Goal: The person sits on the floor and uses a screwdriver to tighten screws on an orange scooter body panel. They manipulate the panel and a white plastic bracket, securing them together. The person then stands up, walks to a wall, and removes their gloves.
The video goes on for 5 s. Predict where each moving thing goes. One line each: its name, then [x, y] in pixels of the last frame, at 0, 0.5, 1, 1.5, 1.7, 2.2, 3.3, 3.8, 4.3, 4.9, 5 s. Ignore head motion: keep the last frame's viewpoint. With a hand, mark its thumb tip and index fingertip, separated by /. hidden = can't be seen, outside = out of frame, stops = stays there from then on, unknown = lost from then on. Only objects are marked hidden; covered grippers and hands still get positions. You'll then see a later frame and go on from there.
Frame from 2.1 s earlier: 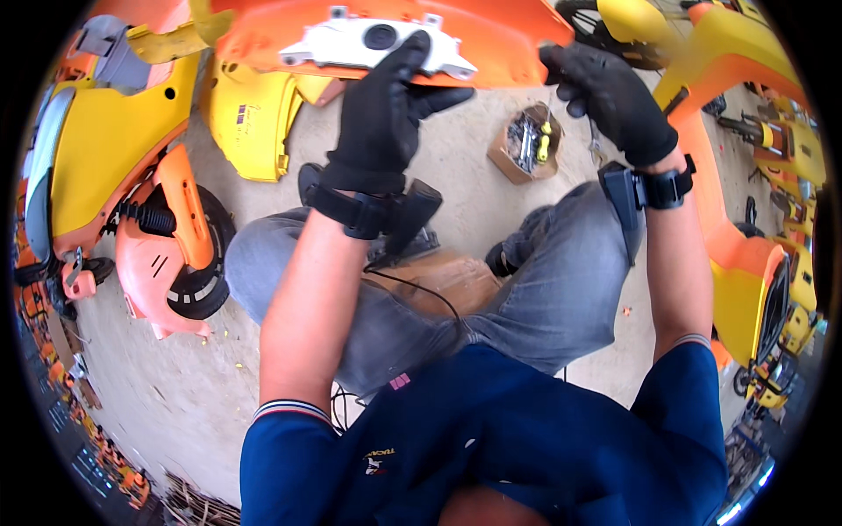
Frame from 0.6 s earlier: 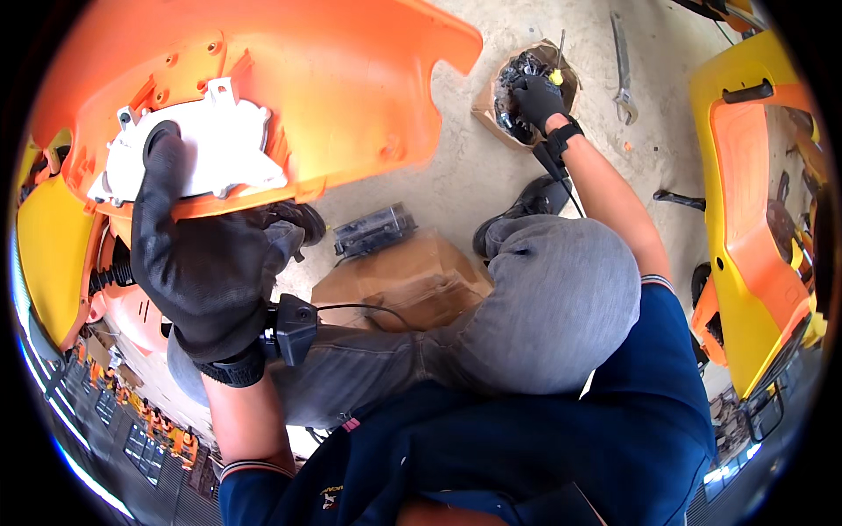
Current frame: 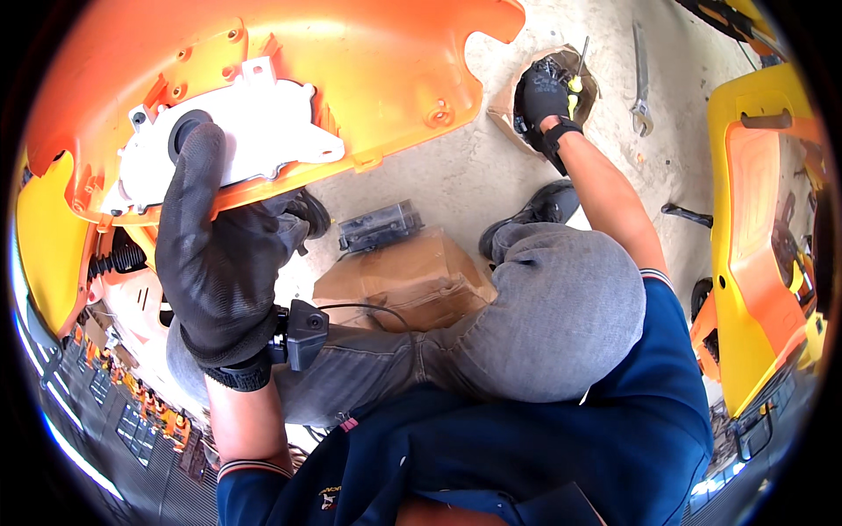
orange scooter body panel: [270, 79] [228, 92] [234, 91] [218, 95] [215, 90] [262, 72] [333, 41] [265, 100] [286, 66] [285, 87] [288, 88]
white plastic bracket: [217, 138] [212, 154] [237, 158] [250, 181] [251, 185] [273, 180] [309, 158] [296, 209] [306, 179] stops
short black screwdriver: hidden hidden hidden [556, 399] [474, 208] [435, 160] hidden hidden hidden hidden hidden
left hand: [252, 235]/[209, 139] [231, 220]/[249, 150] [322, 210]/[318, 160] [312, 228]/[324, 165] [330, 248]/[306, 172] [353, 250]/[323, 163] [389, 241]/[330, 139] [332, 270]/[375, 176] [345, 229]/[379, 157] [328, 221]/[374, 163] [326, 218]/[375, 162]
right hand: [525, 87]/[527, 81] [549, 90]/[551, 95] [720, 151]/[723, 149] [413, 365]/[392, 273] [374, 233]/[364, 147] [400, 186]/[388, 118] [416, 166]/[400, 124] [441, 192]/[420, 150] [428, 187]/[412, 131] [431, 181]/[416, 137] [429, 179]/[413, 139]

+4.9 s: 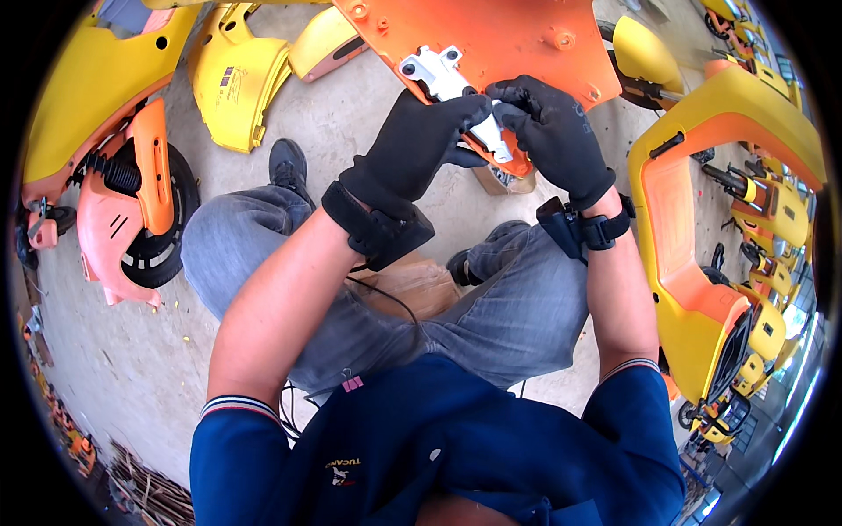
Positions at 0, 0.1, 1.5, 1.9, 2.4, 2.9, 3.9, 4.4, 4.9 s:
orange scooter body panel: [484, 50] [484, 51] [447, 35] [436, 33] [429, 34] [427, 33] [418, 33] stops
white plastic bracket: [454, 92] [452, 93] [430, 79] [422, 78] stops
short black screwdriver: hidden hidden [525, 96] [506, 99] [500, 102] [496, 100] [483, 93] stops
left hand: [476, 101]/[485, 98] [473, 101]/[485, 98] [451, 82]/[464, 79] [447, 80]/[455, 77] [442, 79]/[453, 73] [445, 76]/[454, 73] [453, 83]/[454, 77] [456, 87]/[454, 83] [453, 88]/[448, 84]
right hand: [504, 114]/[497, 99] [503, 113]/[497, 99] [518, 111]/[522, 93] [500, 109]/[516, 96] [490, 111]/[510, 98] [487, 109]/[504, 97] [481, 106]/[497, 96] [473, 110]/[487, 89] [475, 104]/[490, 93]

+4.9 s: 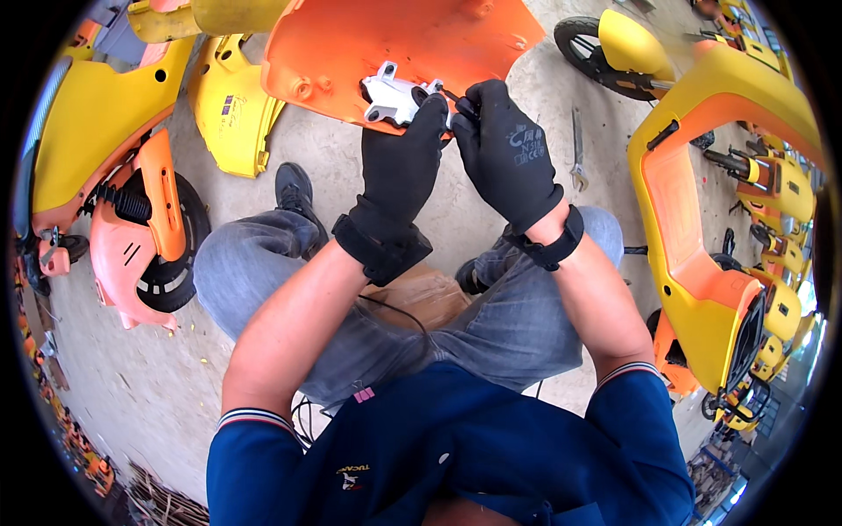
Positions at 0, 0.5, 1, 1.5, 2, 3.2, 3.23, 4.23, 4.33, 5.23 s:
orange scooter body panel: [395, 50] [387, 50] [391, 52] [388, 51] [395, 53] [384, 52] [384, 52] [376, 51] [381, 51] [385, 52]
short black screwdriver: [463, 105] [456, 103] [451, 94] [447, 91] [450, 93] [450, 95] [450, 95] [451, 93] [459, 95] [450, 97]
left hand: [436, 103]/[433, 100] [436, 102]/[431, 100] [440, 104]/[437, 100] [436, 100]/[432, 100] [440, 102]/[438, 104] [429, 99]/[431, 93] [427, 99]/[431, 92] [419, 101]/[426, 91] [421, 101]/[426, 93] [430, 102]/[428, 100]
right hand: [461, 116]/[474, 104] [450, 118]/[471, 109] [460, 110]/[471, 104] [457, 109]/[471, 103] [459, 110]/[471, 100] [459, 113]/[472, 87] [459, 113]/[473, 86] [460, 108]/[471, 75] [458, 107]/[469, 73] [458, 110]/[465, 83]

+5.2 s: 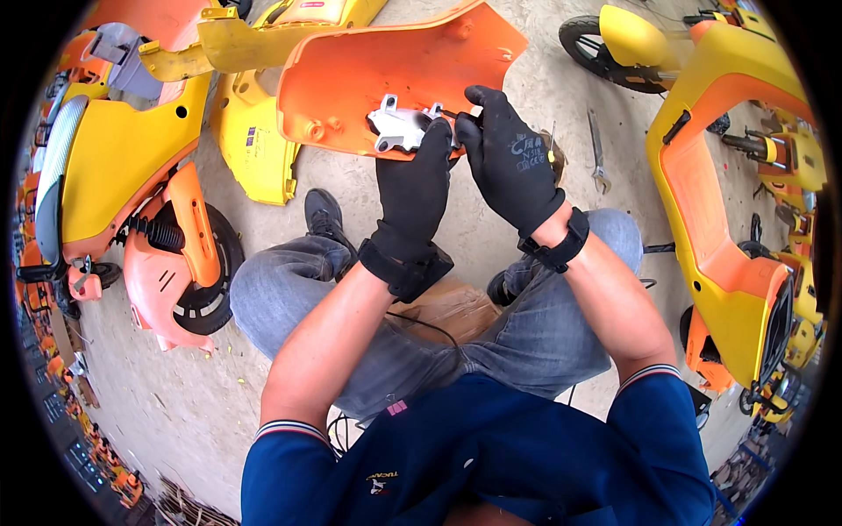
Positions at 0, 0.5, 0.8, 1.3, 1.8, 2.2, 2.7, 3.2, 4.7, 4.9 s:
orange scooter body panel: [392, 82] [400, 82] [401, 82] [368, 96] [412, 98] [422, 98] [410, 104] [420, 92] [404, 62] [413, 56]
white plastic bracket: [410, 128] [415, 127] [417, 127] [387, 123] [408, 132] [418, 130] [407, 136] [419, 127] [402, 109] [406, 105]
short black screwdriver: [459, 117] [460, 116] [464, 116] hidden hidden hidden hidden [563, 140] [511, 120] [520, 122]
left hand: [440, 125]/[438, 123] [446, 129]/[445, 124] [445, 127]/[444, 122] [423, 135]/[406, 110] [396, 129]/[416, 123] [415, 138]/[418, 123] [396, 134]/[404, 131] [407, 131]/[421, 121] [439, 137]/[448, 104] [440, 120]/[464, 99]
right hand: [468, 129]/[472, 103] [469, 125]/[475, 109] [471, 119]/[479, 108] [641, 63]/[620, 60] [577, 143]/[571, 146] [525, 166]/[526, 167] [515, 167]/[518, 165] [549, 147]/[543, 148] [496, 137]/[496, 123] [501, 136]/[501, 121]

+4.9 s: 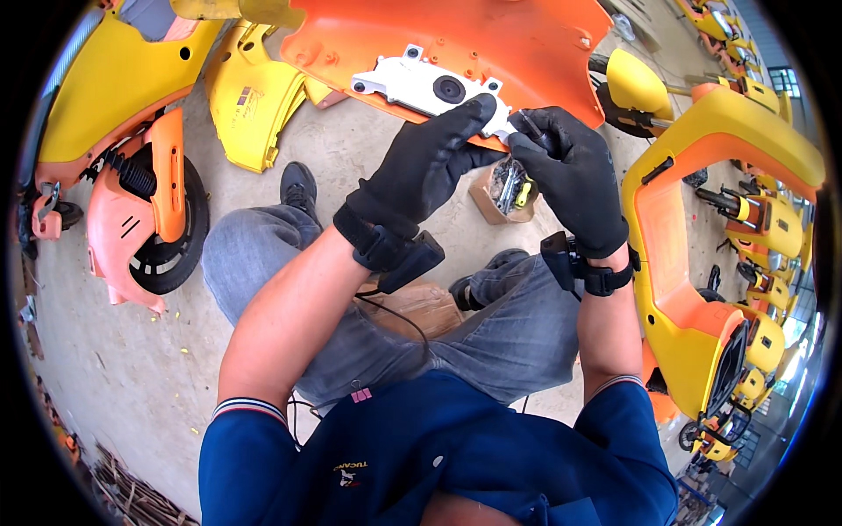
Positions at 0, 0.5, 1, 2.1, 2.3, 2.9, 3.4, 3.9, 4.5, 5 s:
orange scooter body panel: [454, 47] [437, 50] [421, 52] [449, 58] [443, 56] [446, 80] [418, 68] [415, 56] stops
white plastic bracket: [434, 91] [424, 89] [412, 88] [430, 91] [425, 89] [420, 88] [414, 90] stops
short black screwdriver: [537, 131] [538, 126] [523, 135] [506, 139] [510, 137] [511, 134] [510, 128] [506, 131] [497, 137] [495, 137]
left hand: [465, 112]/[488, 99] [464, 109]/[477, 101] [465, 128]/[469, 104] [475, 135]/[481, 103] [474, 135]/[479, 106] [462, 140]/[478, 105] [471, 146]/[470, 108] [463, 133]/[469, 110] [461, 124]/[465, 106] [462, 118]/[466, 106]
right hand: [518, 139]/[518, 127] [522, 133]/[519, 116] [506, 142]/[504, 126] [492, 151]/[500, 127] [496, 150]/[499, 124] [502, 150]/[495, 127] [498, 140]/[499, 119] [492, 138]/[498, 120] [486, 144]/[498, 117] [488, 145]/[499, 120]

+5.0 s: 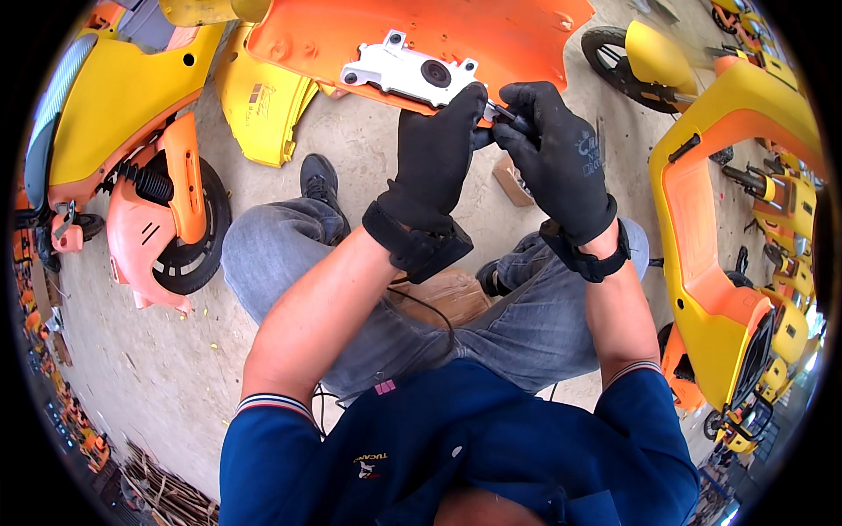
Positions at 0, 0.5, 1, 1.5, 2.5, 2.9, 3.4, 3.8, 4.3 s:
orange scooter body panel: [424, 39] [428, 40] [431, 42] [430, 40] [398, 40] [378, 33] [378, 34] [383, 35] [372, 37]
white plastic bracket: [418, 76] [421, 77] [424, 77] [423, 77] [404, 79] [391, 71] stops
short black screwdriver: [510, 118] [509, 123] [514, 119] [523, 121] [524, 109] [509, 117] [503, 122] [495, 119] [493, 120]
left hand: [473, 100]/[478, 87] [472, 100]/[481, 88] [477, 109]/[484, 91] [475, 106]/[485, 94] [451, 94]/[466, 84] [440, 76]/[455, 70] [443, 81]/[454, 71] [449, 80]/[455, 71] [450, 79]/[451, 71]
right hand: [503, 127]/[513, 99] [503, 131]/[510, 103] [504, 127]/[516, 104] [507, 126]/[514, 111] [517, 121]/[517, 93] [503, 133]/[509, 104] [496, 132]/[507, 108] [496, 133]/[502, 105] [483, 125]/[495, 110]

